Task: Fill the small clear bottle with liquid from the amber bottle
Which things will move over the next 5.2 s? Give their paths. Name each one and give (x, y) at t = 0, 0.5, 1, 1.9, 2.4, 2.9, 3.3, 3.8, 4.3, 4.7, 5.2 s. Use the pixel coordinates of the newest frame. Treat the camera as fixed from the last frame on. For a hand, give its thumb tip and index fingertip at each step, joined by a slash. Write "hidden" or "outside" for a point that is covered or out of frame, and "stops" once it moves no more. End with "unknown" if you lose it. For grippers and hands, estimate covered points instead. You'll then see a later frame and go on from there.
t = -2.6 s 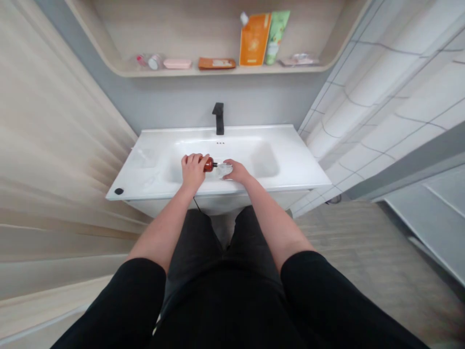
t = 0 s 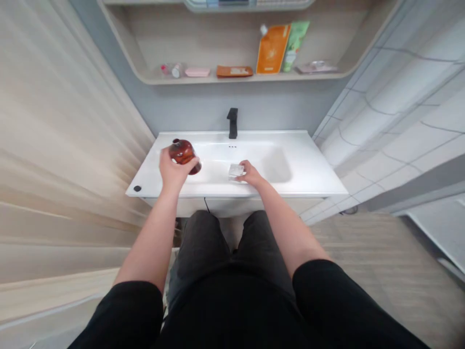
amber bottle: (185, 155) (136, 167) (143, 168) stops
square clear bottle: (236, 173) (236, 172) (236, 171) (236, 175) (235, 203) (237, 208) (238, 212) (240, 212) (241, 215) (238, 217) (241, 214)
white pump top with tube: (163, 181) (163, 181) (163, 181) (172, 179) (218, 184) (232, 197) (233, 198) (235, 203) (241, 203) (239, 206) (241, 202)
left hand: (194, 159)/(176, 148) (145, 168)/(128, 166) (146, 173)/(132, 167) (176, 179)/(173, 175) (220, 186)/(222, 184) (233, 199)/(230, 200) (239, 203)/(227, 202) (234, 212)/(248, 196) (232, 206)/(246, 181) (231, 210)/(246, 181) (237, 206)/(246, 181)
right hand: (236, 180)/(239, 167) (235, 179)/(240, 166) (235, 178)/(239, 166) (234, 183)/(239, 169) (232, 209)/(237, 190) (231, 215)/(238, 193) (231, 218)/(237, 195) (232, 220)/(238, 194) (235, 222)/(241, 196) stops

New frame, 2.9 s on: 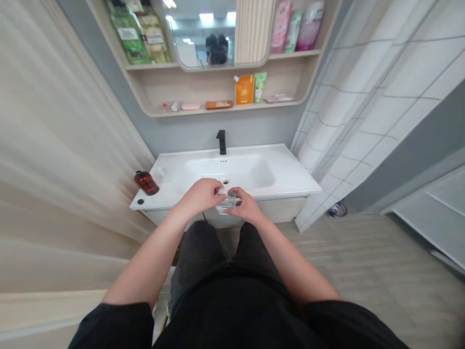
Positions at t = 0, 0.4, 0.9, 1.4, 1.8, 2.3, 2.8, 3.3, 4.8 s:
square clear bottle: (227, 203) (228, 205) (229, 203) (229, 204) (227, 205) (229, 202) (230, 202) (231, 202) (278, 154)
white pump top with tube: (222, 193) (223, 194) (224, 195) (228, 194) (226, 196) (227, 192) (227, 193) (227, 193) (283, 148)
left hand: (224, 195)/(222, 197) (228, 199)/(219, 200) (225, 204)/(235, 192) (222, 200)/(231, 179) (222, 203)/(231, 179) (226, 198)/(231, 179) (234, 200)/(227, 175) (235, 199)/(229, 183) (210, 189)/(205, 187)
right hand: (224, 211)/(228, 194) (224, 213)/(228, 195) (224, 213)/(228, 193) (226, 213)/(230, 193) (226, 214)/(230, 194) (227, 211)/(230, 191) (227, 211)/(231, 191) (226, 211)/(232, 191) (275, 157)/(283, 155)

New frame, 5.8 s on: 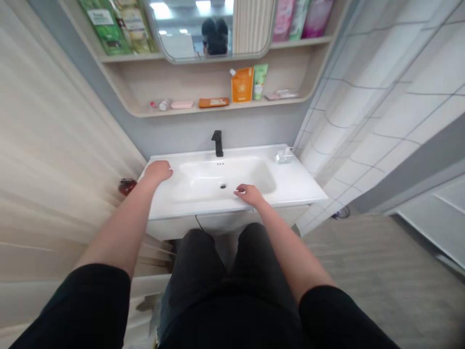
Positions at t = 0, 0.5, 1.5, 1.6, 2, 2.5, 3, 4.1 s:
small round clear bottle: (197, 192) (220, 197) stops
small white pump cap: (191, 186) (216, 191) (214, 190) (214, 191) (214, 190) (215, 190) (209, 187) (147, 210)
right hand: (234, 193)/(236, 191) (216, 210)/(214, 190) (214, 208)/(217, 192) stops

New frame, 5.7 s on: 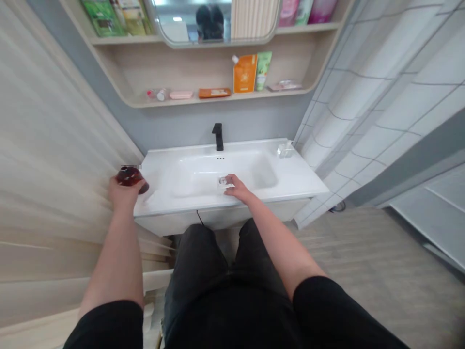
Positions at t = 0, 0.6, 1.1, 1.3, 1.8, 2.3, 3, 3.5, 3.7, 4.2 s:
amber bottle: (132, 178) (198, 172) (208, 178) (208, 178) (207, 179) (203, 177) stops
left hand: (145, 182)/(127, 178) (205, 180)/(195, 166) (212, 185)/(206, 170) (212, 184)/(207, 171) (207, 182)/(210, 170) stops

